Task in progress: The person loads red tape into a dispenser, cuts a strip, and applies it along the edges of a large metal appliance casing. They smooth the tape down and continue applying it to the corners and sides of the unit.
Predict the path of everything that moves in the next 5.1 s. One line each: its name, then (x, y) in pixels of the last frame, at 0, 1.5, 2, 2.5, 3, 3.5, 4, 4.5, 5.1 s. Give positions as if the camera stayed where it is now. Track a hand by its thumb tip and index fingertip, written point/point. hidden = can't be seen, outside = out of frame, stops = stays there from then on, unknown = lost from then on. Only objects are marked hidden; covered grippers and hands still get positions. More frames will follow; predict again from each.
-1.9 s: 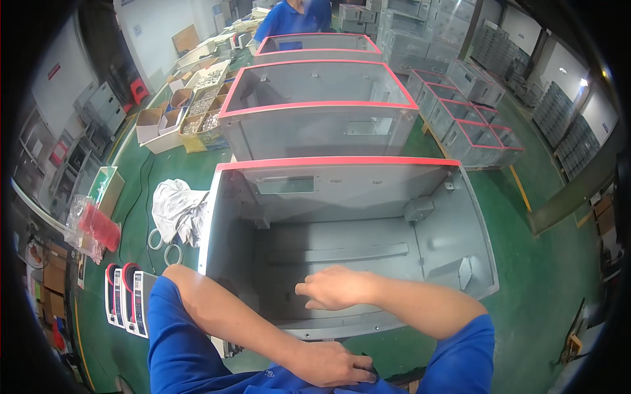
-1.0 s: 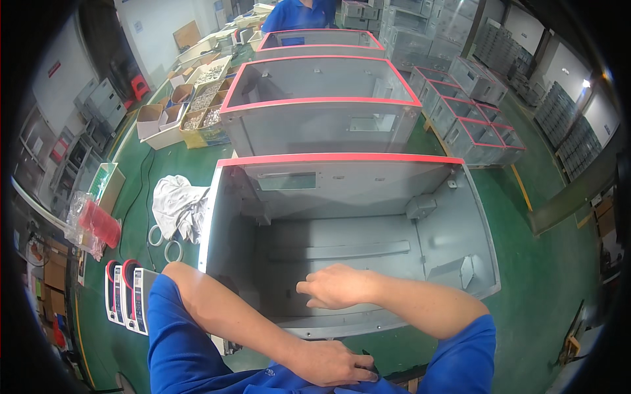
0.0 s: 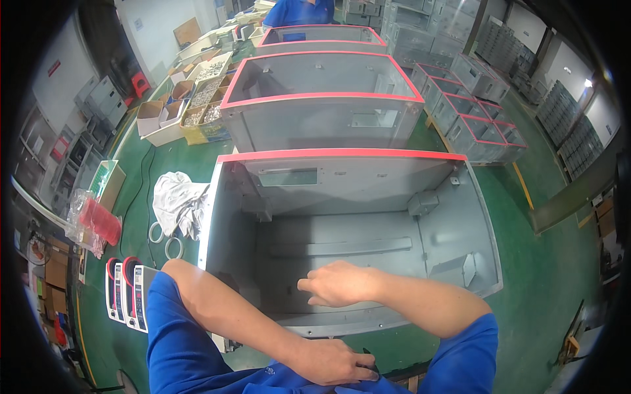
left hand: (350, 384)/(374, 377) (354, 374)/(369, 371) (354, 377)/(368, 372) (377, 368)/(388, 364) (372, 350)/(395, 337) (386, 341)/(418, 321) (399, 345)/(433, 316) (326, 356)/(362, 320) (354, 367)/(376, 348)
right hand: (314, 304)/(310, 289) (309, 298)/(306, 283) (308, 297)/(309, 284) (315, 293)/(310, 278) (307, 287)/(303, 271) (348, 275)/(340, 258) (384, 279)/(374, 260) (448, 281)/(442, 263) (389, 300)/(378, 280)

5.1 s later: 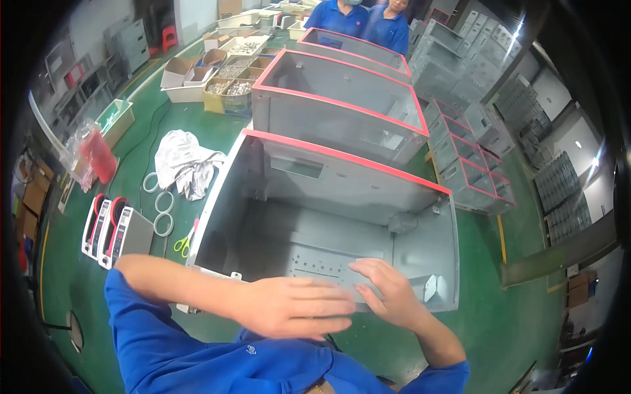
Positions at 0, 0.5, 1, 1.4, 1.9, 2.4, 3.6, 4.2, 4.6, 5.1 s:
left hand: (320, 335)/(344, 318) (337, 287)/(368, 277) (329, 274)/(346, 264) (327, 276)/(352, 263) (330, 275)/(351, 266) (340, 259)/(357, 236) (317, 291)/(351, 264) (328, 278)/(360, 248) (332, 274)/(363, 244) (335, 268)/(357, 243)
right hand: (359, 287)/(355, 266) (417, 224)/(449, 181) (354, 266)/(354, 233) (354, 270)/(350, 236) (353, 272)/(347, 242) (350, 277)/(343, 248) (343, 287)/(338, 272) (344, 283)/(339, 265) (346, 281)/(342, 265) (345, 281)/(343, 259)

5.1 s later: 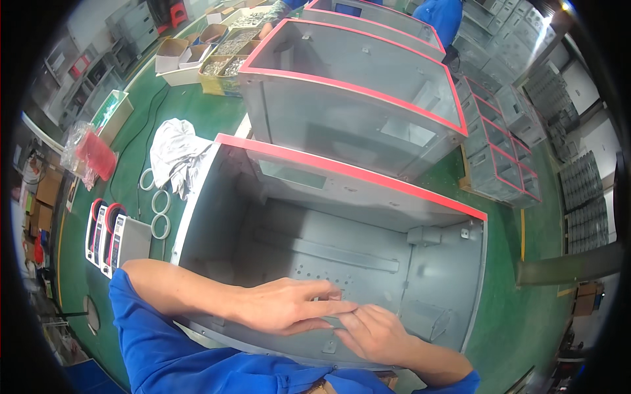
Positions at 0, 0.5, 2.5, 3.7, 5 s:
left hand: (325, 328)/(356, 305) (325, 327)/(356, 303) (317, 290)/(345, 283) (201, 359)/(204, 352) (94, 230)/(92, 220)
right hand: (339, 333)/(339, 313) (340, 329)/(341, 310) (338, 324)/(335, 301) (231, 351)/(230, 346) (113, 275)/(105, 259)

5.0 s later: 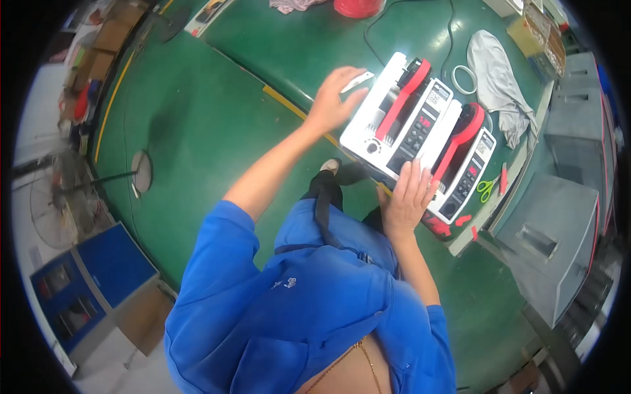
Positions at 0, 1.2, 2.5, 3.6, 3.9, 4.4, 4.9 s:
left hand: (361, 93)/(361, 73) (364, 102)/(371, 80) (432, 70)/(426, 69) (419, 57)/(417, 61) (415, 56)/(412, 60) (412, 56)/(415, 63) (413, 58)/(418, 61)
right hand: (382, 185)/(405, 165) (386, 180)/(407, 161) (440, 138)/(459, 122) (430, 96)/(436, 69) (427, 85)/(424, 56) (420, 91)/(420, 64) (434, 66)/(433, 58)

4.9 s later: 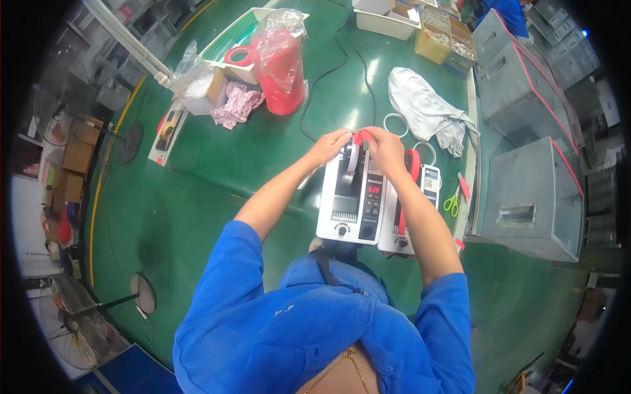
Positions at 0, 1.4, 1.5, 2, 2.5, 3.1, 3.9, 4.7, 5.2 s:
nearly used-up red tape roll: (357, 149) (356, 152) (356, 152) (351, 155) (350, 156) (369, 156) (387, 220) (355, 204) (275, 160)
black plastic tape hub: (349, 157) (349, 157) (349, 157) (347, 154) (347, 155) (358, 153) (395, 218) (415, 238) (435, 252)
left hand: (349, 135)/(354, 133) (349, 133)/(351, 134) (349, 135)/(349, 138) (335, 155)/(326, 137) (337, 157)/(327, 140) (328, 149)/(324, 135) (373, 220)/(378, 195) (350, 194)/(357, 178) (265, 161)/(266, 158)
right hand: (368, 136)/(364, 129) (373, 178)/(381, 141) (362, 179)/(375, 133) (347, 178)/(357, 136) (349, 174)/(354, 136) (357, 182)/(365, 129) (385, 229)/(414, 203) (433, 241)/(431, 200) (458, 257)/(451, 228)

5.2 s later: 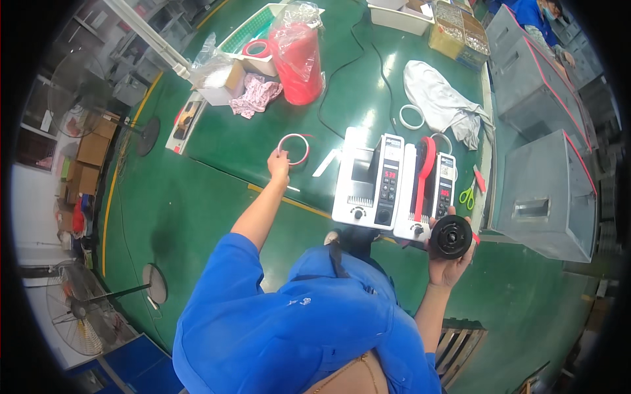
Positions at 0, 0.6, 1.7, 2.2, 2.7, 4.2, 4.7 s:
black plastic tape hub: (451, 237) (433, 229) (439, 218) (437, 219) (436, 221) (456, 208) (439, 203)
full red tape roll: (295, 38) (295, 38) (299, 32) (295, 35) (291, 37) (444, 190) (432, 193)
left hand: (283, 150)/(284, 147) (319, 122)/(316, 110) (296, 42)/(299, 41) (303, 48)/(299, 46) (307, 45)/(298, 43) (430, 212)/(437, 187) (423, 208)/(432, 184)
right hand: (474, 245)/(467, 216) (460, 240)/(448, 208) (461, 225)/(449, 200) (459, 226)/(444, 203) (457, 227)/(444, 204) (432, 212)/(477, 195) (429, 216)/(459, 185)

